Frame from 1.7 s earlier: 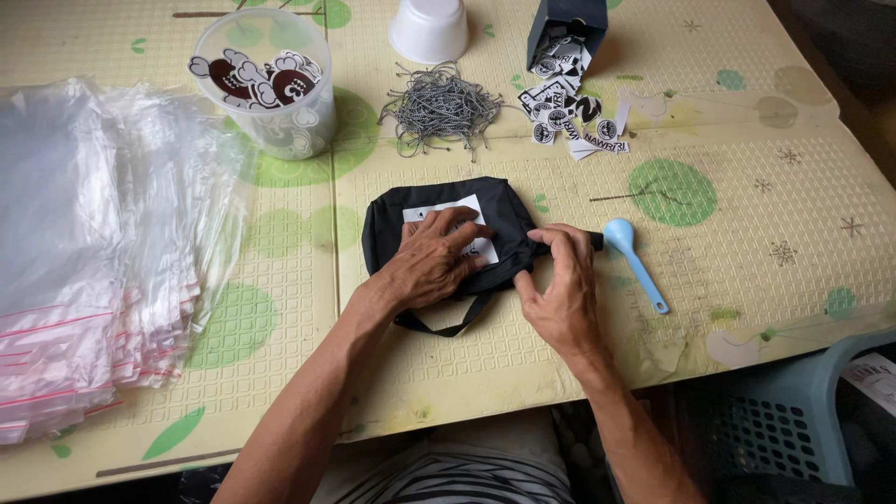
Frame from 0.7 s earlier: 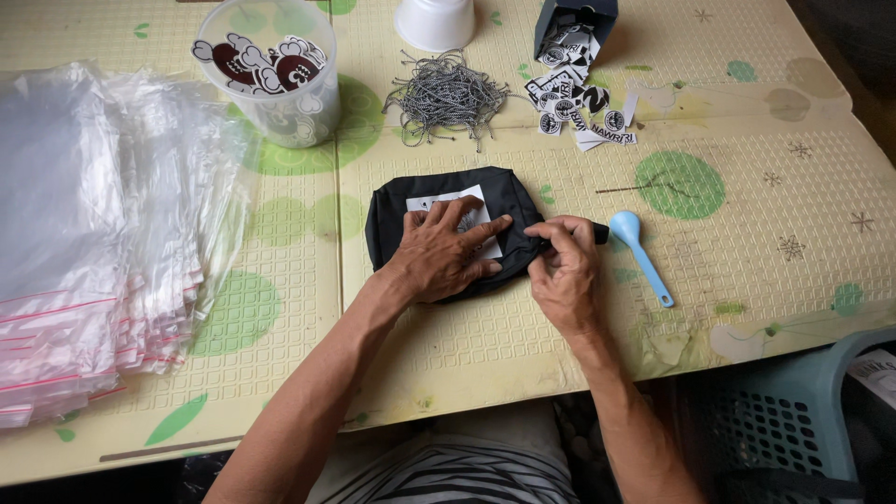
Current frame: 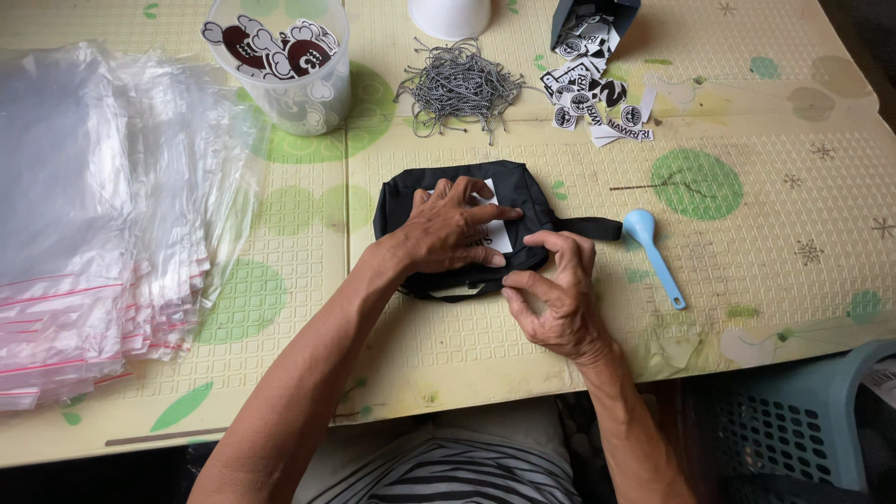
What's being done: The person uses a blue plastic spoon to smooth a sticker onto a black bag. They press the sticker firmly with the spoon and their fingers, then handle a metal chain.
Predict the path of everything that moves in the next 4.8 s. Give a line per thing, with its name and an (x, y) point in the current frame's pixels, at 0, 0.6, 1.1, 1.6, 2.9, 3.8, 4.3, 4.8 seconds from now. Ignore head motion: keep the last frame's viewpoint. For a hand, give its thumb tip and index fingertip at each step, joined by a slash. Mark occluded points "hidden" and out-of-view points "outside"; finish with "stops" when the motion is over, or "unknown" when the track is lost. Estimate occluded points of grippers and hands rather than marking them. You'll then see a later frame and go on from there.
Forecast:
left hand: (503, 267)/(512, 213) (501, 259)/(513, 211) (500, 261)/(512, 212) (503, 262)/(516, 213) (495, 270)/(486, 270) (494, 276)/(488, 268) (484, 275)/(490, 270) (484, 278)/(482, 277)
right hand: (506, 286)/(508, 282) (469, 283)/(487, 291) (469, 289)/(485, 294) (525, 272)/(556, 271) (553, 256)/(558, 249) (507, 280)/(517, 276) (558, 266)/(564, 269) (556, 263)/(560, 267)

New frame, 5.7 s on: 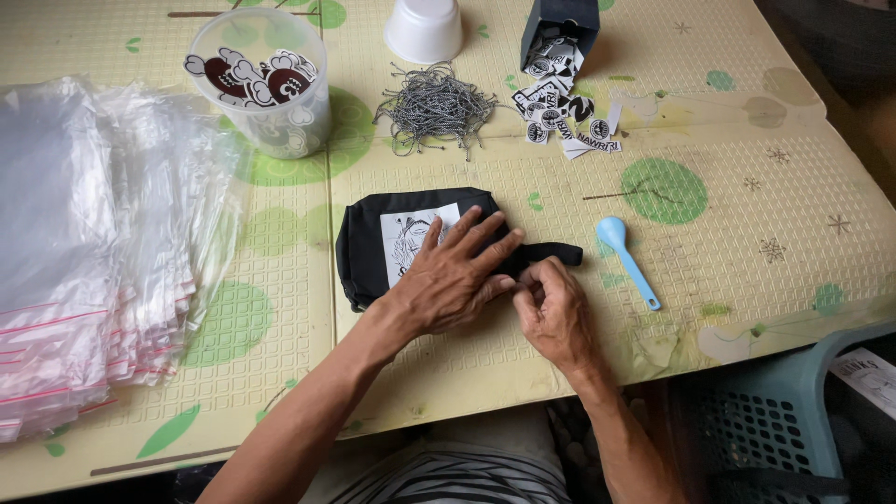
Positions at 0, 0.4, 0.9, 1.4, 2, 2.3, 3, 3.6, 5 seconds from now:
thin grey metal chain: hidden hidden hidden (428, 106) (459, 66) (425, 90) (408, 117) (404, 112) (411, 139)
left hand: (511, 283)/(523, 232) (514, 293)/(522, 241) (511, 290)/(515, 232) (508, 283)/(509, 223) (417, 122)/(416, 105) (421, 101)/(414, 87) (413, 113)/(410, 104) (389, 94)/(392, 108) (383, 99)/(386, 114)
right hand: (520, 285)/(526, 286) (508, 217)/(507, 223) (437, 85)/(434, 90) (424, 108)/(429, 107) (463, 45)/(464, 65) (429, 64)/(429, 87) (401, 96)/(402, 111) (397, 96)/(401, 101) (397, 129)/(401, 120)

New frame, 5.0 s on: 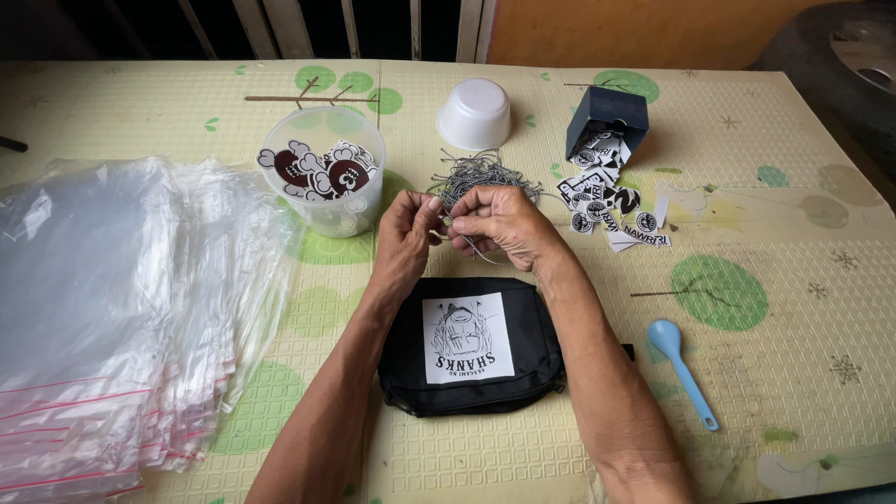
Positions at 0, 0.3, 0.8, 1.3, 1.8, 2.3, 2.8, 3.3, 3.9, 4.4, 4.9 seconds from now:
thin grey metal chain: (461, 235) (460, 237) (455, 237) (454, 237) (451, 230) (448, 230) (454, 234) (445, 227) (443, 213) stops
left hand: (437, 197)/(438, 209) (438, 198)/(431, 195) (433, 199)/(410, 188) (439, 206)/(410, 181) (439, 205)/(410, 177) (446, 211)/(422, 182) (449, 210)/(414, 175) (446, 205)/(414, 175) (441, 207)/(425, 193) (448, 210)/(423, 175) (447, 209)/(429, 185)
right hand: (449, 226)/(452, 216) (449, 227)/(452, 217) (452, 233)/(453, 221) (457, 236)/(459, 226) (457, 223)/(452, 223) (442, 230)/(438, 221) (442, 226)/(440, 218) (439, 215)/(439, 213) (443, 212)/(438, 212) (456, 209)/(450, 215) (446, 228)/(442, 206)

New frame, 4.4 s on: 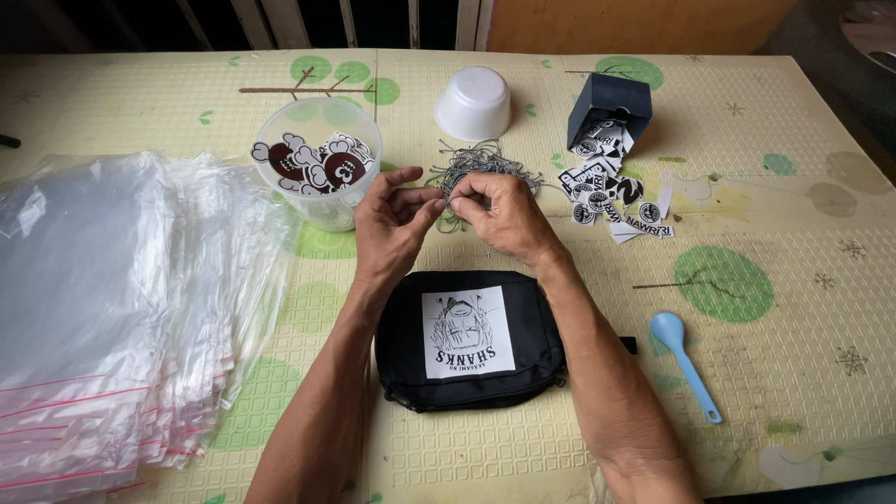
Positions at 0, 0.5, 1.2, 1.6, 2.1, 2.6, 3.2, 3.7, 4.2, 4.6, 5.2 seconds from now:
thin grey metal chain: (447, 203) (444, 202) (507, 283) (515, 327) (517, 330) (515, 335) (517, 339) stops
left hand: (446, 203)/(420, 168) (446, 203)/(427, 177) (512, 290)/(500, 259) (515, 330)/(511, 305) (515, 327)/(510, 308) (514, 334)/(509, 311) (512, 339)/(513, 321) (516, 340)/(515, 321) (515, 335)/(509, 311) (515, 338)/(512, 318) (517, 348)/(519, 331)
right hand: (455, 202)/(448, 208) (444, 222)/(439, 200) (509, 294)/(505, 297) (524, 337)/(523, 340) (526, 342)/(526, 343) (525, 343)/(524, 345) (524, 347)/(523, 350) stops

